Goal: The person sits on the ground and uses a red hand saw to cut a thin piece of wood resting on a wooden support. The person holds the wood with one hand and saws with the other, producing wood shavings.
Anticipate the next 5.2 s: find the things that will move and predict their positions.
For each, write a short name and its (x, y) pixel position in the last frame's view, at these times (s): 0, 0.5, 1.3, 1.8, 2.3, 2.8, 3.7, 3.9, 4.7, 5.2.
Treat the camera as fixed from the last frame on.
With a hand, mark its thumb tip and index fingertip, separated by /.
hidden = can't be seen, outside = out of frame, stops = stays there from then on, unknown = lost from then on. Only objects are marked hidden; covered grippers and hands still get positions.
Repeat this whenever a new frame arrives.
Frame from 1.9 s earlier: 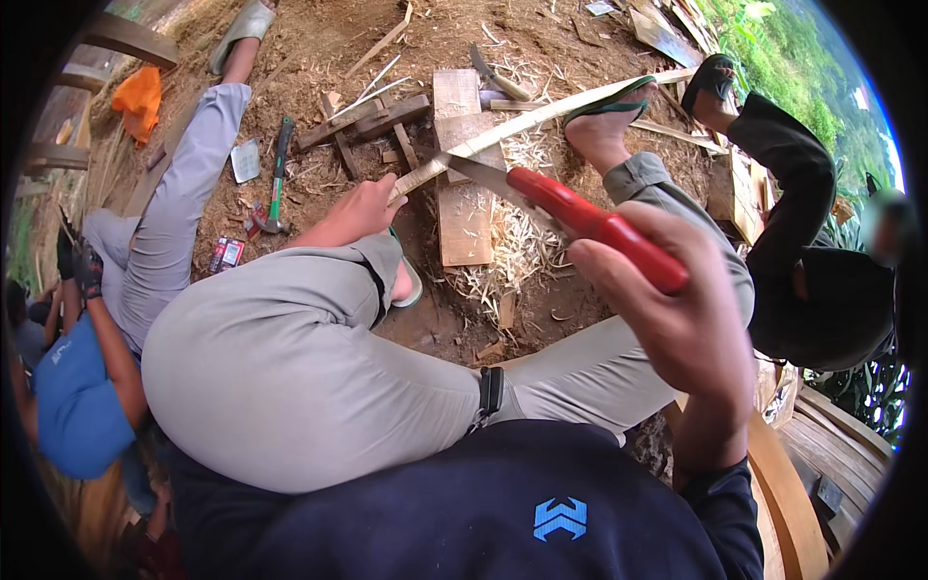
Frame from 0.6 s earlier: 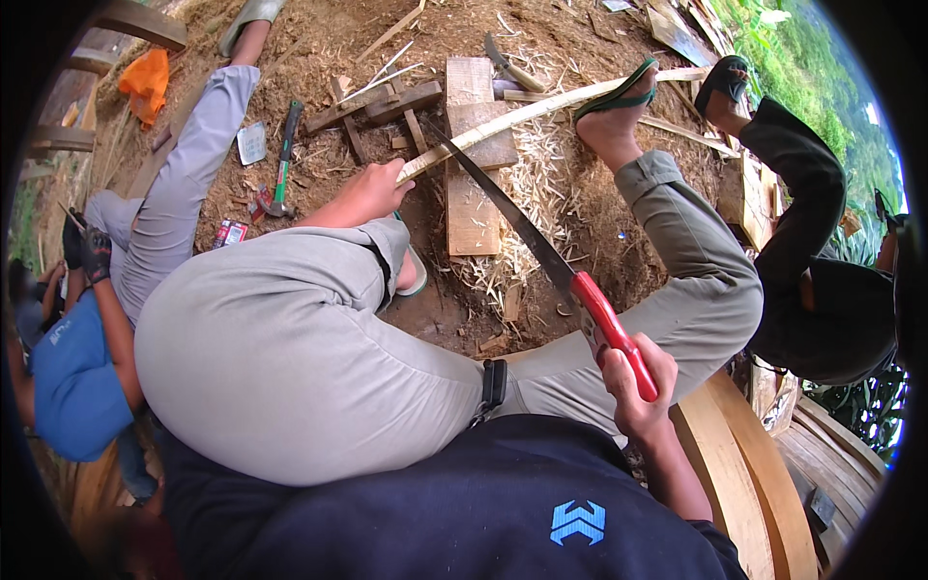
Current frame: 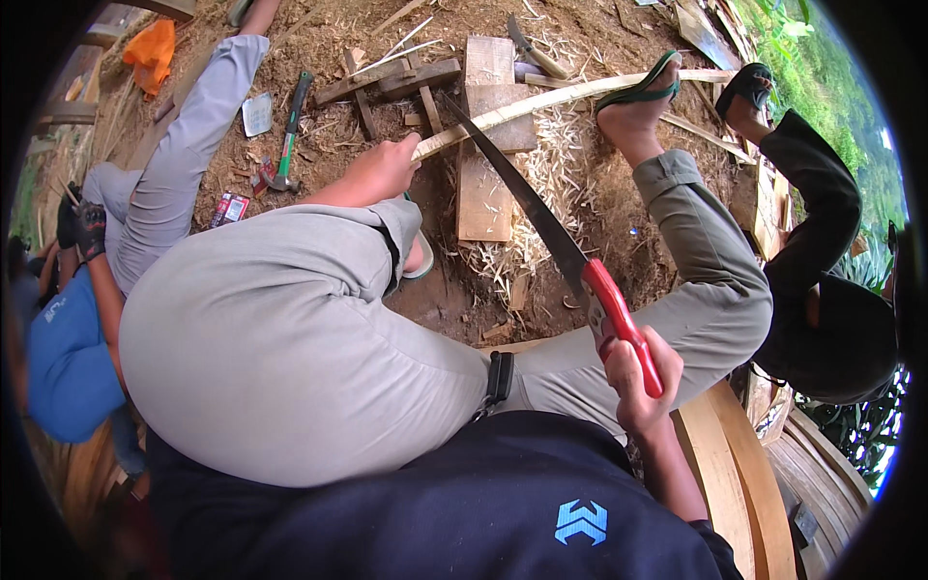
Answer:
red-handled hand saw: (576, 264) (556, 254) (571, 252) (568, 248) (549, 241) (563, 267) (570, 280) (544, 252) (532, 258) (564, 265)
right hand: (614, 343)/(613, 349) (589, 340)/(594, 342) (607, 328)/(608, 337) (606, 323)/(605, 331) (579, 322)/(584, 330) (592, 346)/(594, 350) (595, 369)/(603, 371) (571, 335)/(580, 340) (559, 344)/(570, 343) (596, 342)/(596, 350)

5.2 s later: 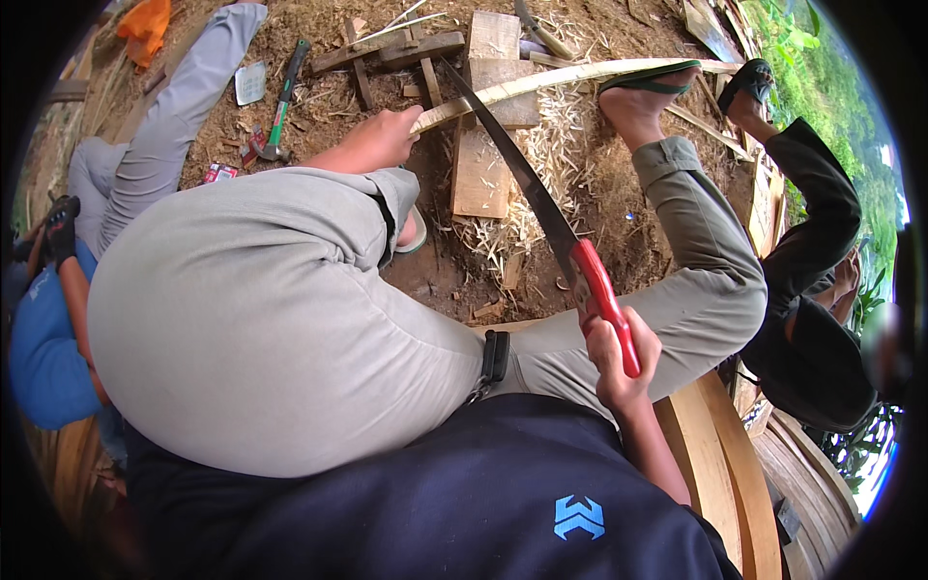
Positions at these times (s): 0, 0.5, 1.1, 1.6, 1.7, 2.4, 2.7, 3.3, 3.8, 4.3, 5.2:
red-handled hand saw: (567, 241) (564, 224) (564, 227) (573, 245) (556, 216) (569, 249) (555, 231) (566, 225) (543, 204) (576, 256) (557, 196)
right hand: (597, 321)/(596, 330) (598, 299)/(592, 308) (596, 308)/(592, 309) (607, 326)/(602, 326) (591, 294)/(589, 302) (595, 331)/(597, 342) (580, 317)/(585, 326) (595, 306)/(594, 312) (566, 291)/(575, 299) (601, 343)/(609, 348) (585, 273)/(589, 285)

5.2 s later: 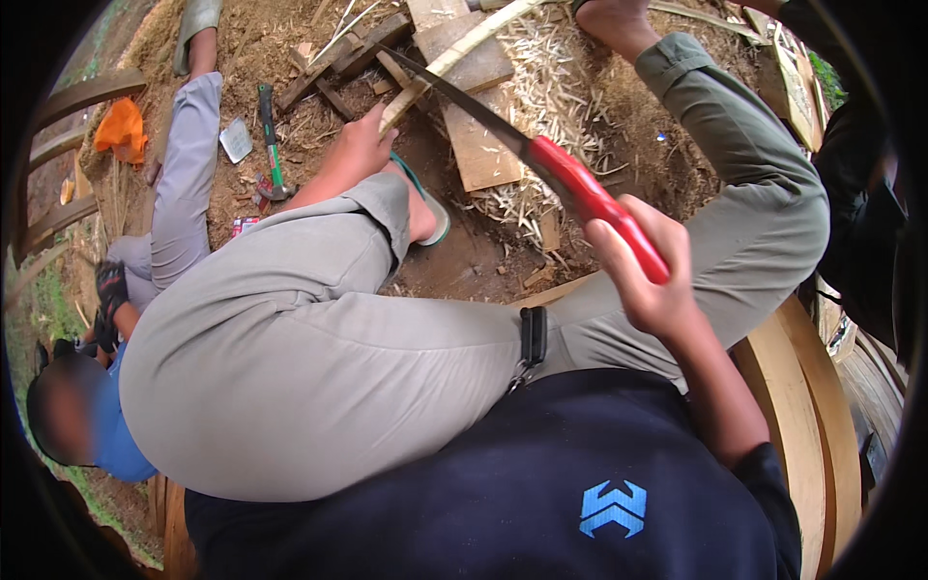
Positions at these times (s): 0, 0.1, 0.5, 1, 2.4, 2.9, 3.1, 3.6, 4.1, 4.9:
red-handled hand saw: (534, 151) (531, 142) (534, 170) (590, 213) (530, 174) (598, 211) (504, 155) (509, 168) (556, 189) (411, 64)
long thin wood strip: (503, 17) (509, 14) (530, 3) (518, 11) (522, 17) (517, 16) (521, 9) (522, 12) (513, 16) outside
left hand: (394, 130)/(383, 108) (396, 131)/(386, 108) (398, 134)/(390, 116) (396, 142)/(393, 126) (405, 142)/(398, 130) (403, 143)/(396, 126) (408, 137)/(400, 122) (403, 140)/(398, 123) (402, 142)/(397, 127) (410, 138)/(406, 117)
right hand: (593, 230)/(604, 242) (594, 232)/(606, 244) (586, 266)/(600, 268) (650, 308)/(654, 320) (587, 275)/(598, 282) (661, 300)/(656, 309) (566, 244)/(577, 254) (574, 265)/(582, 269) (625, 286)/(630, 291) (433, 110)/(421, 76)

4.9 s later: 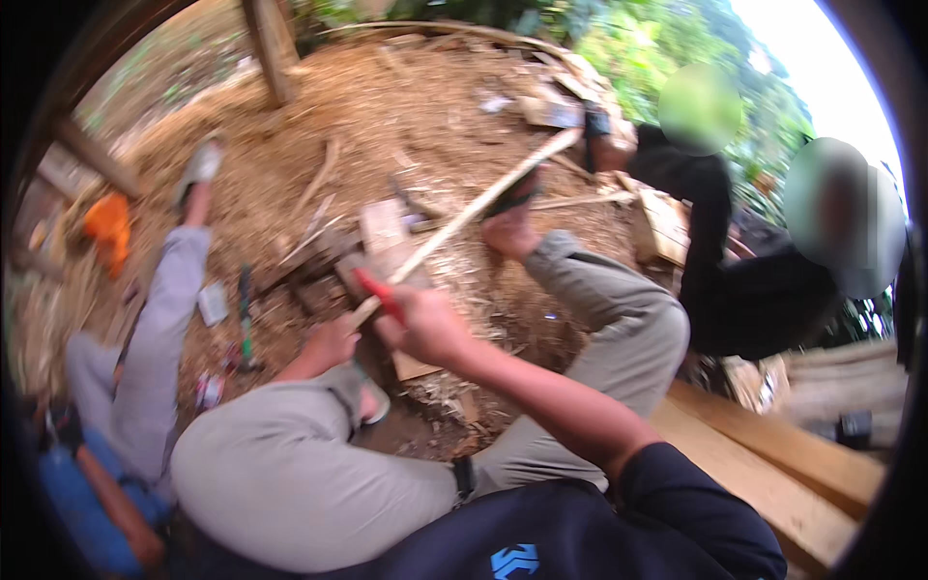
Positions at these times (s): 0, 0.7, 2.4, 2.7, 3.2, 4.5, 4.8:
red-handled hand saw: (371, 286) (478, 326) (466, 393) (443, 352) (440, 345) stops
long thin wood strip: (467, 215) (450, 227) (433, 234) stops
right hand: (385, 319)/(376, 294) (529, 384)/(533, 387) (520, 455)/(535, 456) (494, 408)/(507, 414) (491, 403)/(503, 410) (494, 398)/(499, 401) (488, 396)/(494, 399)

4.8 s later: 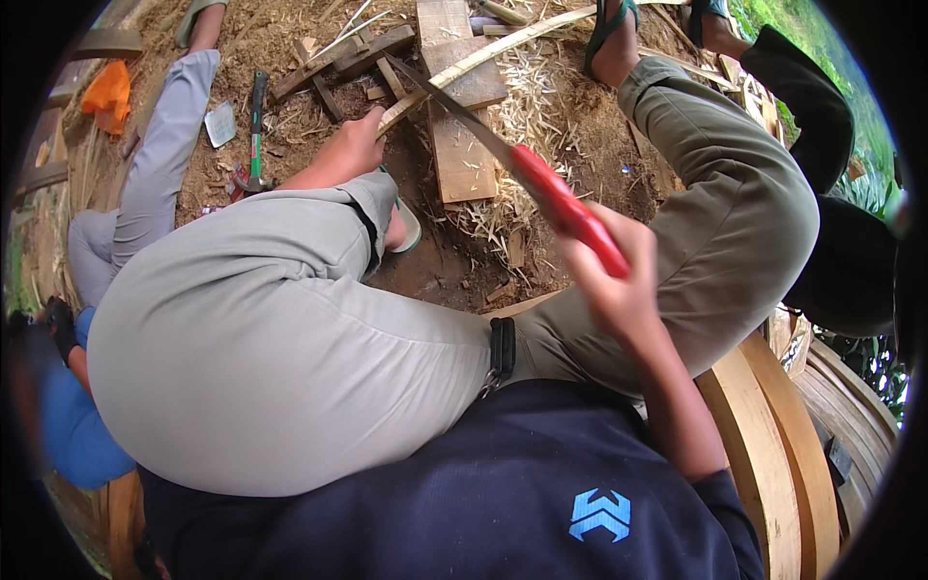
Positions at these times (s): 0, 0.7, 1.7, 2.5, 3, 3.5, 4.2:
red-handled hand saw: (513, 157) (546, 176) (569, 213) (591, 203) (567, 194) (573, 210) (577, 129)
long thin wood strip: (508, 41) (508, 43) (503, 47) (513, 39) (505, 40) (509, 42) (526, 18)
left hand: (382, 140)/(378, 122) (384, 145)/(379, 122) (379, 148)/(384, 135) (376, 142)/(377, 132) (374, 150)/(369, 144) (374, 150)/(370, 143) (374, 141)/(352, 118)
right hand: (572, 247)/(576, 253) (613, 268)/(613, 270) (618, 305)/(622, 304) (656, 321)/(659, 311) (624, 290)/(628, 291) (617, 294)/(615, 289) (640, 202)/(630, 209)

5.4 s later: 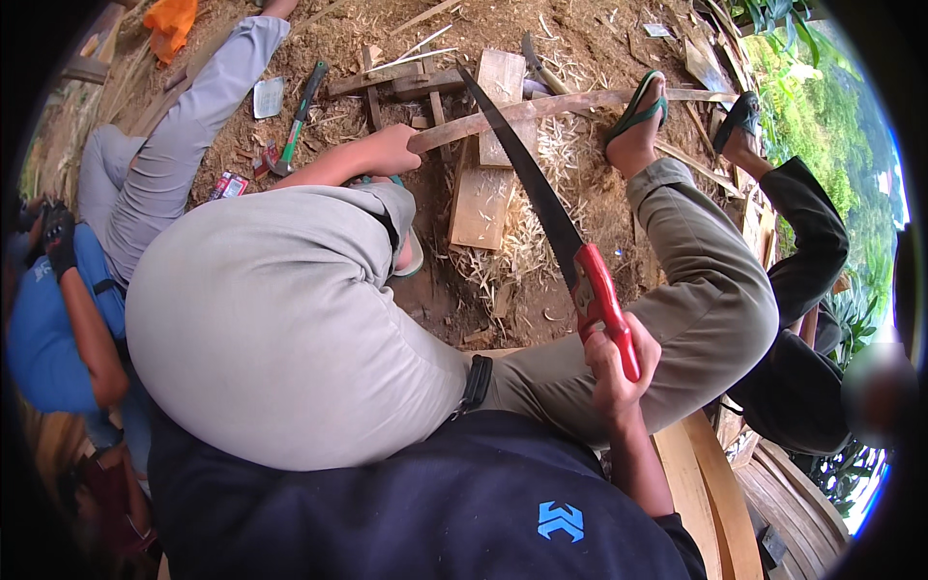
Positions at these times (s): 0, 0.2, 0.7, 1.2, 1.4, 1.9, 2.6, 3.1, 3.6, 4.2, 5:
red-handled hand saw: (571, 251) (555, 248) (578, 268) (574, 258) (527, 213) (535, 230) (526, 209) (521, 204) (546, 243) (542, 237) (550, 270)
long thin wood strip: (554, 104) (547, 104) (559, 108) (546, 106) (538, 106) (538, 104) (542, 102) (532, 104) (532, 106) (537, 106) (529, 104)
left hand: (410, 163)/(405, 157) (409, 163)/(404, 156) (415, 161)/(411, 156) (429, 158)/(428, 150) (408, 163)/(408, 154) (408, 161)/(406, 152) (410, 158)/(411, 145) (410, 159)/(409, 144) (407, 161)/(413, 141) (402, 162)/(404, 143) (397, 161)/(399, 141)
right hand: (595, 332)/(592, 333) (587, 326)/(586, 326) (605, 339)/(600, 337) (606, 333)/(604, 335) (559, 290)/(559, 291) (565, 300)/(560, 298) (553, 287)/(552, 289) (557, 284)/(552, 281) (574, 316)/(570, 313) (565, 310)/(566, 313) (572, 340)/(573, 337)

